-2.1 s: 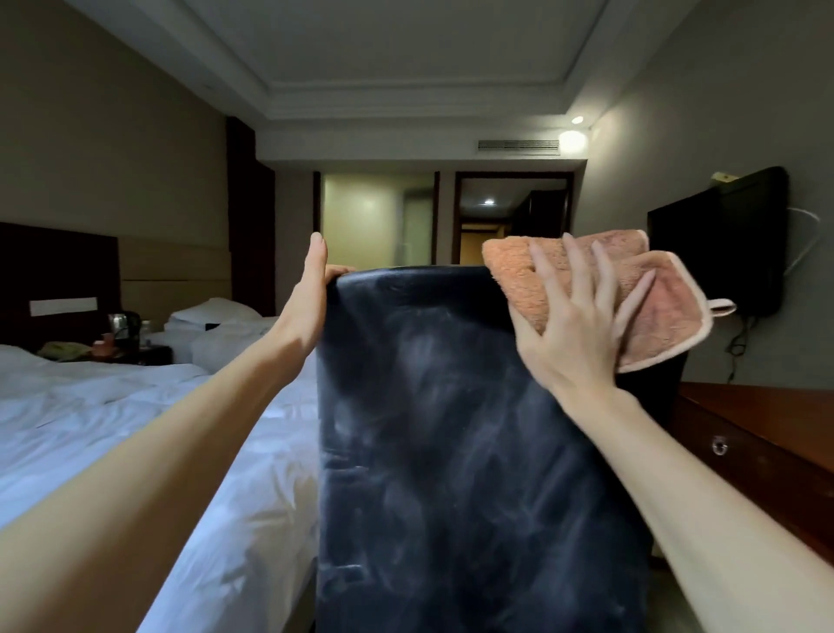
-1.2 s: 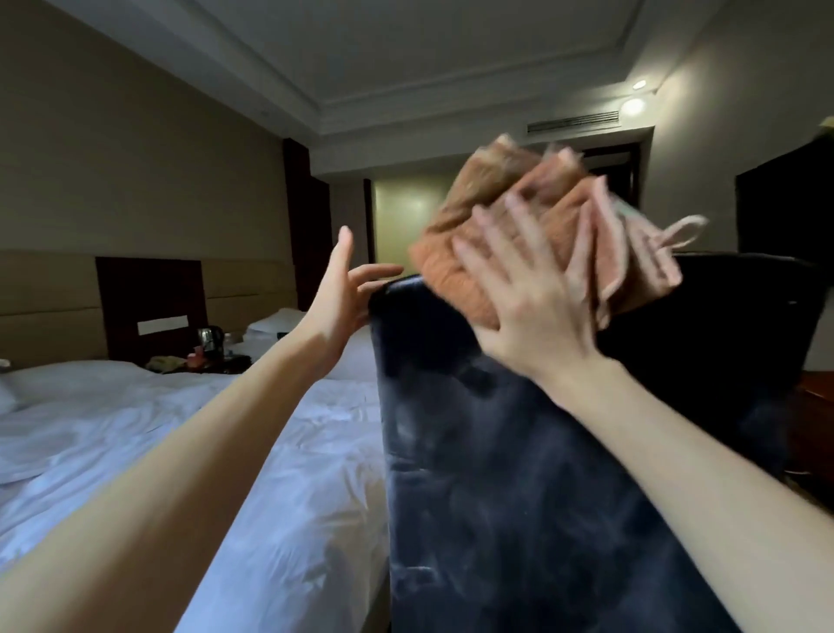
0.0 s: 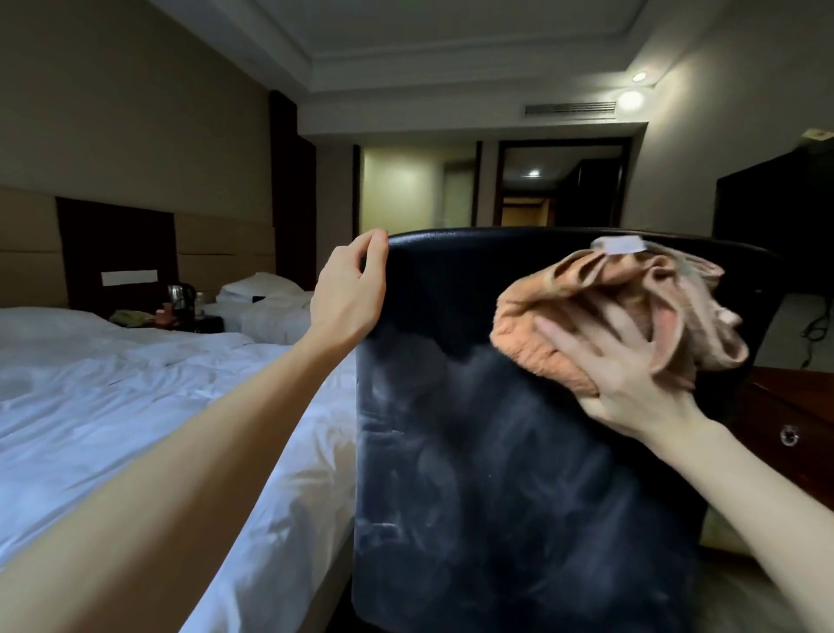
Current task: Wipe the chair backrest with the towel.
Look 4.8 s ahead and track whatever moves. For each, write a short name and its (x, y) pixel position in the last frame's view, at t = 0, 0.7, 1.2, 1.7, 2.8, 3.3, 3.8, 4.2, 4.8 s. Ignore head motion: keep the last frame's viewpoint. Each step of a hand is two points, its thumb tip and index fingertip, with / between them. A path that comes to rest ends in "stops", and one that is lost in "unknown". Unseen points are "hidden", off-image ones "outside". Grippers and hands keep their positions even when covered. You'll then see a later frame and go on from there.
orange towel: (619, 313) (517, 344) (631, 318) (499, 364) (400, 469) (427, 400) (326, 385) (306, 289) (391, 275)
black leather swivel chair: (545, 437) (535, 442) (545, 441) (585, 464) (581, 452) (564, 469) (565, 479) (560, 462) (546, 436)
left hand: (376, 232)/(384, 256) (381, 231)/(400, 248) (395, 225)/(425, 260) (437, 211)/(483, 245) (384, 253)/(410, 275) (409, 346)/(379, 321) (317, 341)/(321, 345) (294, 238)/(280, 247) (415, 237)/(407, 237)
right hand: (578, 362)/(543, 310) (450, 342)/(480, 299) (566, 341)/(587, 280) (438, 368)/(456, 319) (383, 445)/(372, 412) (449, 344)/(451, 327) (425, 308)/(445, 271) (457, 236)/(491, 246) (422, 236)/(452, 239)

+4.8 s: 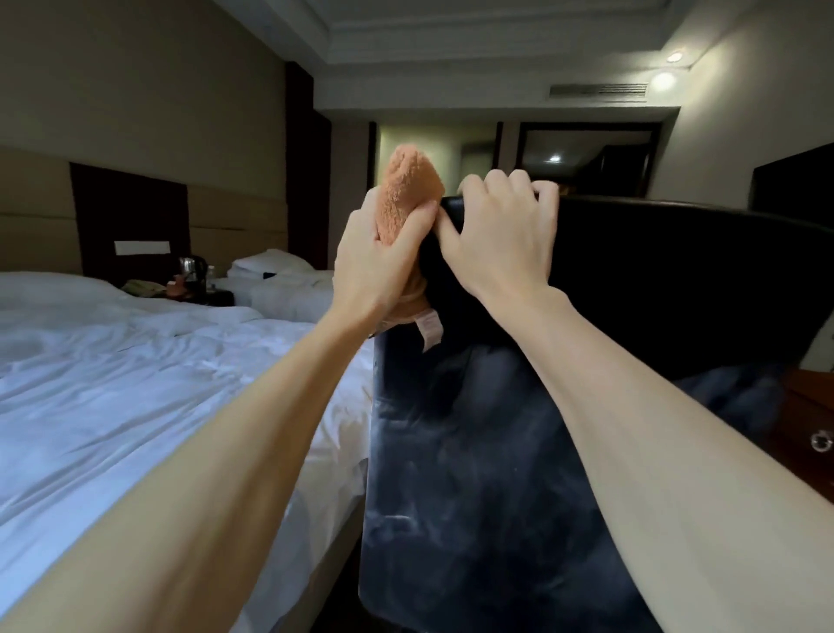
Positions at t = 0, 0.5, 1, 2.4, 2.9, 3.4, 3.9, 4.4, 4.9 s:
orange towel: (404, 241) (364, 255) (377, 266) (388, 371) (410, 399) (548, 309) (505, 362) (561, 347) (524, 428)
black leather swivel chair: (567, 424) (521, 405) (546, 396) (567, 438) (570, 440) (570, 448) (558, 420) (560, 424) (558, 412)
left hand: (433, 198)/(423, 200) (342, 193)/(385, 215) (363, 220)/(389, 233) (397, 363)/(360, 319) (355, 357)/(393, 361) (534, 250)/(542, 277) (459, 176)/(442, 218) (461, 183)/(454, 194) (461, 192)/(451, 195)
right hand: (439, 200)/(473, 206) (406, 191)/(442, 207) (450, 222)/(487, 195) (451, 220)/(501, 198) (461, 220)/(494, 191) (561, 323)/(590, 213) (469, 373)/(467, 325) (526, 356)/(502, 330) (496, 423)/(474, 414)

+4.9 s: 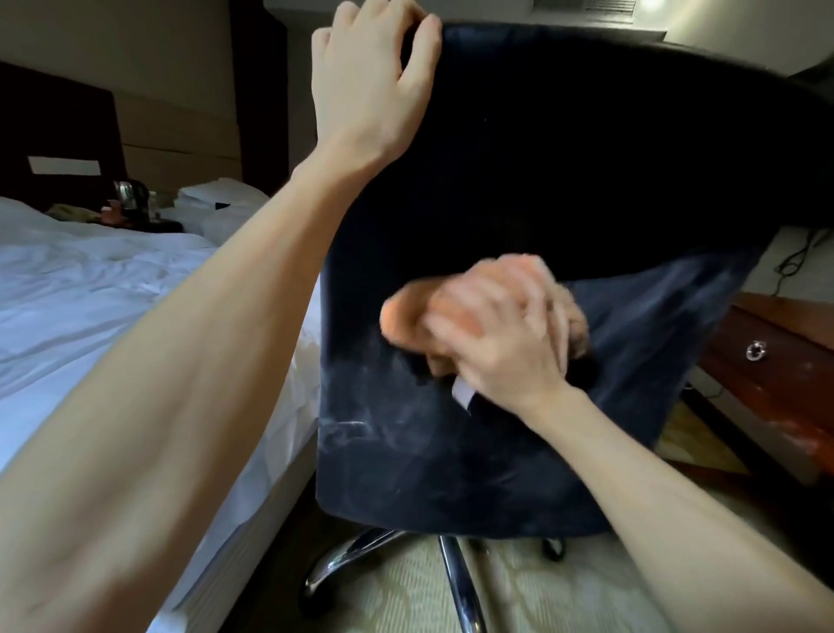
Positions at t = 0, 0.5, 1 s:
orange towel: (485, 320) (559, 307) (705, 266)
black leather swivel chair: (521, 294) (539, 319) (521, 301)
left hand: (419, 13)/(409, 31) (450, 15)/(431, 37) (769, 136)/(748, 68)
right hand: (456, 315)/(433, 307) (513, 321)/(494, 305) (700, 270)/(766, 205)

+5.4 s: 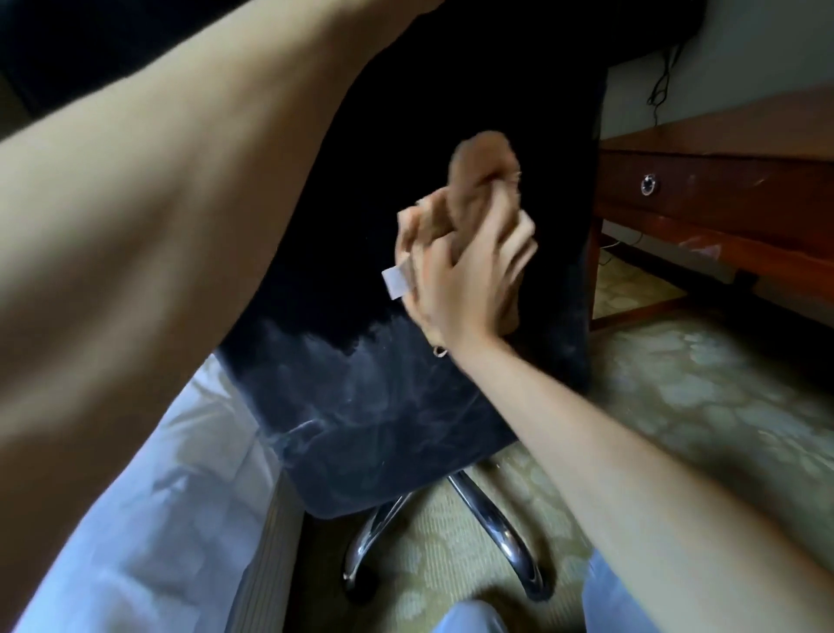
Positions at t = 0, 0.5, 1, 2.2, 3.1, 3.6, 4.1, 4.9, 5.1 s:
orange towel: hidden hidden hidden (388, 236) (355, 341) (403, 294) (347, 384) (347, 425) (357, 430)
black leather swivel chair: hidden hidden hidden (398, 235) (407, 233) (400, 238) (397, 228) (354, 251) (342, 256)

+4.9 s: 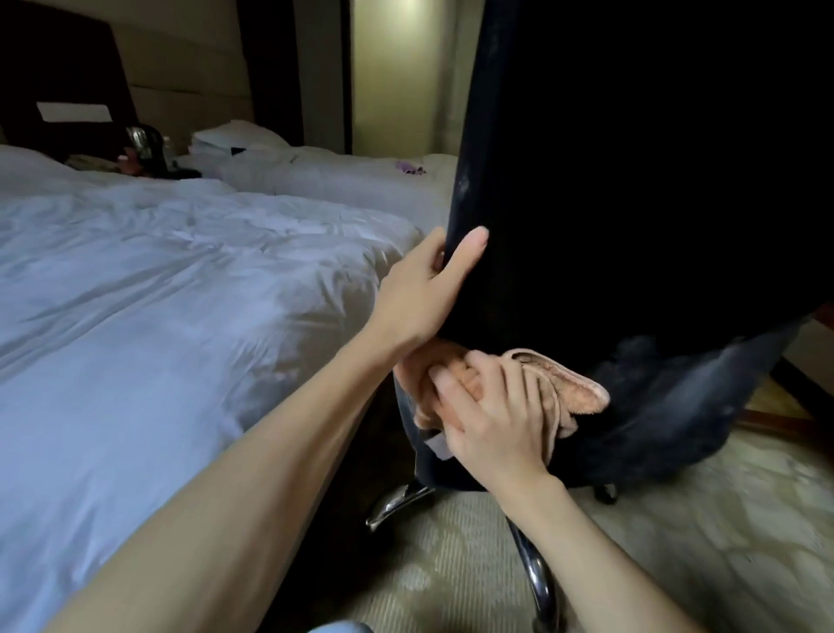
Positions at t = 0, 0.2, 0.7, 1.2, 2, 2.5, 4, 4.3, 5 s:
orange towel: (495, 398) (506, 407) (488, 442) (472, 459) (454, 521) (462, 473) (498, 430) (510, 315) (484, 208)
black leather swivel chair: (619, 228) (609, 227) (608, 234) (615, 238) (596, 251) (604, 238) (599, 230) (596, 227) (614, 227)
left hand: (484, 225)/(473, 262) (475, 235)/(476, 259) (472, 234)/(463, 265) (477, 241)/(454, 277) (467, 236)/(435, 276) (464, 237)/(439, 277) (384, 216)/(394, 265) (393, 238)/(396, 281) (405, 244)/(400, 282)
right hand: (455, 395)/(440, 366) (478, 424)/(448, 392) (453, 470)/(426, 437) (445, 471)/(428, 434) (435, 535)/(420, 498) (447, 509)/(421, 455) (462, 457)/(437, 428) (482, 314)/(459, 278) (453, 191)/(433, 148)

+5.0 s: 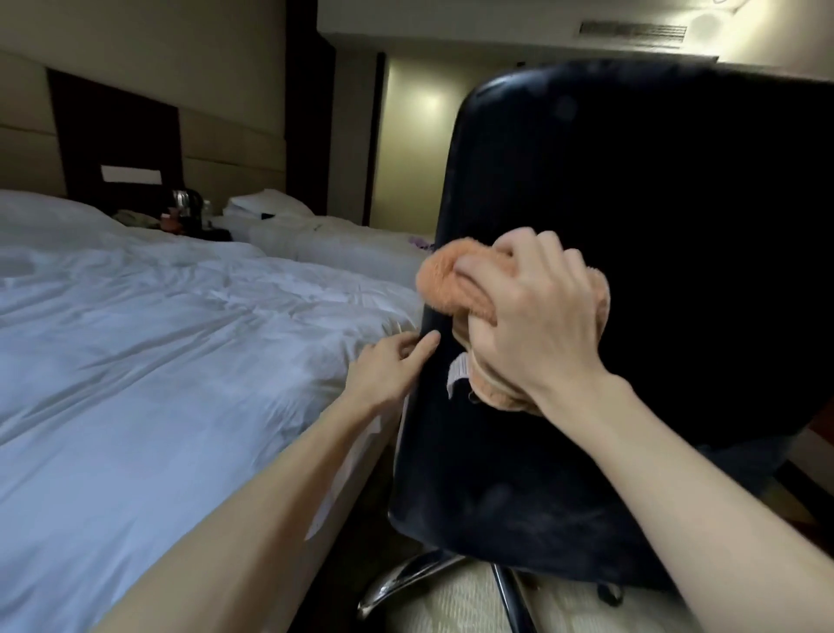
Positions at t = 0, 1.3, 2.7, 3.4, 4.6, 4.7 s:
orange towel: (511, 316) (473, 475) (466, 551) (482, 530) (583, 504) (589, 496)
black leather swivel chair: (612, 333) (606, 323) (545, 378) (545, 439) (624, 447) (625, 451)
left hand: (439, 332)/(430, 361) (369, 305)/(405, 315) (402, 446)/(411, 447) (416, 478)/(422, 470) (425, 489)/(403, 458) (440, 494)/(417, 452)
right hand: (487, 300)/(474, 268) (455, 478)/(447, 452) (444, 564)/(425, 530) (452, 532)/(454, 495) (564, 496)/(559, 465) (565, 485)/(560, 456)

